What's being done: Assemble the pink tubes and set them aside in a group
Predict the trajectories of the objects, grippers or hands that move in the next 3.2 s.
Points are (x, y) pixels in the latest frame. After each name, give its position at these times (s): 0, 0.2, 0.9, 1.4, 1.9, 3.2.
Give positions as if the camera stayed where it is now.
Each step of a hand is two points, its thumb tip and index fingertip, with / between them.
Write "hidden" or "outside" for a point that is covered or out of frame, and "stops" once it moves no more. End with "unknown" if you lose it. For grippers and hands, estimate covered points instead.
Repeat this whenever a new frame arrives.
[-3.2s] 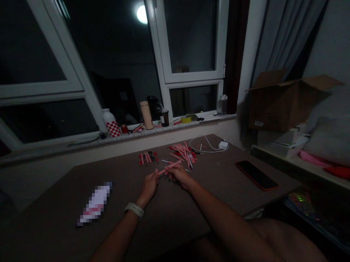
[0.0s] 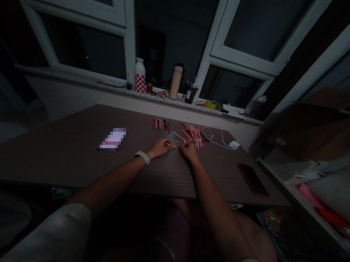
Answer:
right hand: (180, 147)/(180, 149) (181, 146)/(181, 149) (186, 146)/(185, 147) (183, 148)/(184, 148) (198, 146)/(200, 148) unknown

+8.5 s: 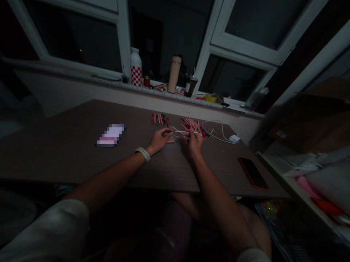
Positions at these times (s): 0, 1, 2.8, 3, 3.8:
short pink tube: (170, 142) (170, 142) (165, 128) stops
thin white pen refill: (185, 132) (182, 133) (170, 128) stops
left hand: (174, 134)/(174, 133) (173, 132)/(171, 132) (165, 126)/(165, 128) stops
right hand: (191, 128)/(184, 131) (182, 131)/(180, 135) unknown

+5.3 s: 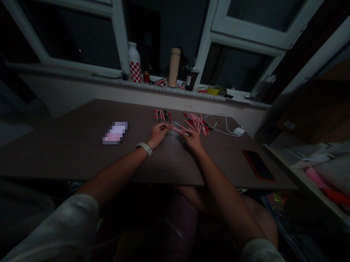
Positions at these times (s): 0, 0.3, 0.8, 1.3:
short pink tube: (167, 127) (169, 128) (172, 131) (173, 136)
left hand: (173, 125)/(171, 128) (176, 128)/(173, 130) (178, 132)/(177, 133) (181, 139)/(180, 138)

